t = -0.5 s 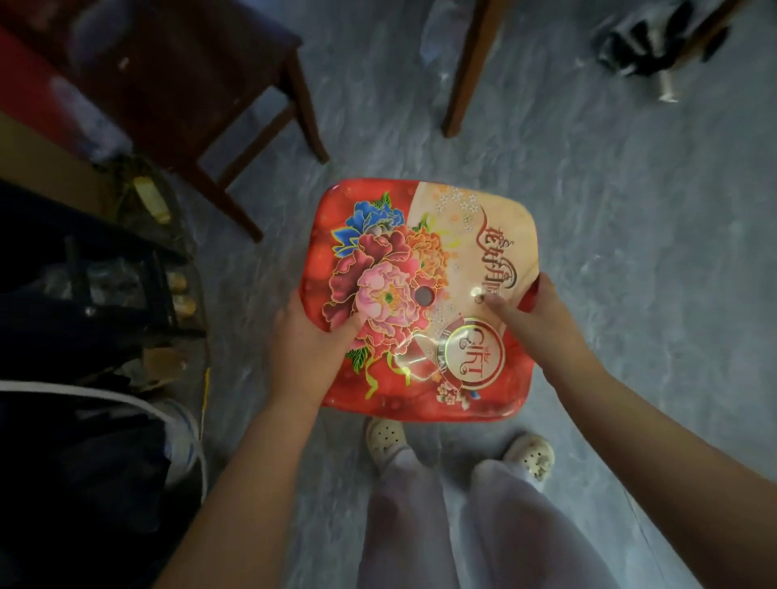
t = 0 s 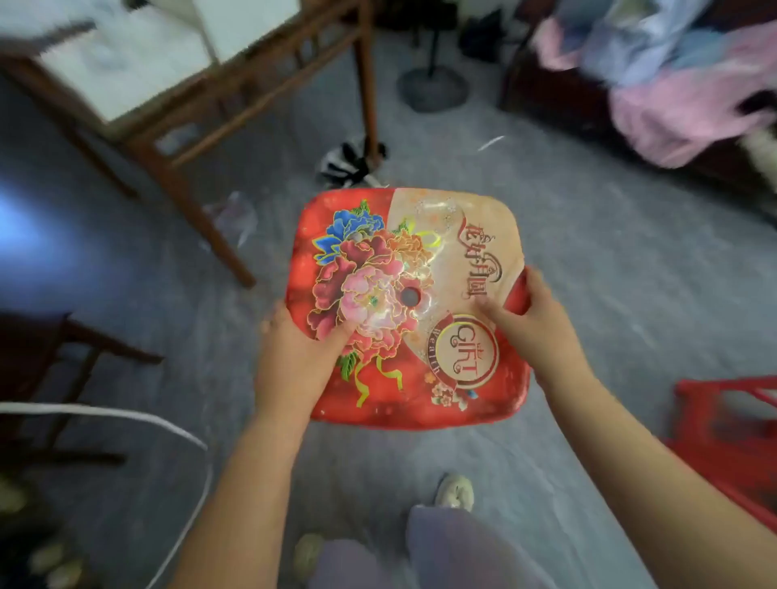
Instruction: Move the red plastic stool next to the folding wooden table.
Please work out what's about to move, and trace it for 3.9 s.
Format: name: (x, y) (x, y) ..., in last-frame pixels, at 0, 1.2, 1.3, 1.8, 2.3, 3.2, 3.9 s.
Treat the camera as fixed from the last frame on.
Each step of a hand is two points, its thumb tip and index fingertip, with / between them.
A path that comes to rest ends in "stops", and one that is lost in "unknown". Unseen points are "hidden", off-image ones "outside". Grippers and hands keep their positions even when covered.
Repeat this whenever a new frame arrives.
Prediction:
red plastic stool with floral seat: (408, 304) outside outside outside outside outside outside
left hand: (359, 315)/(314, 299) outside outside outside outside outside outside
right hand: (474, 294)/(499, 270) outside outside outside outside outside outside

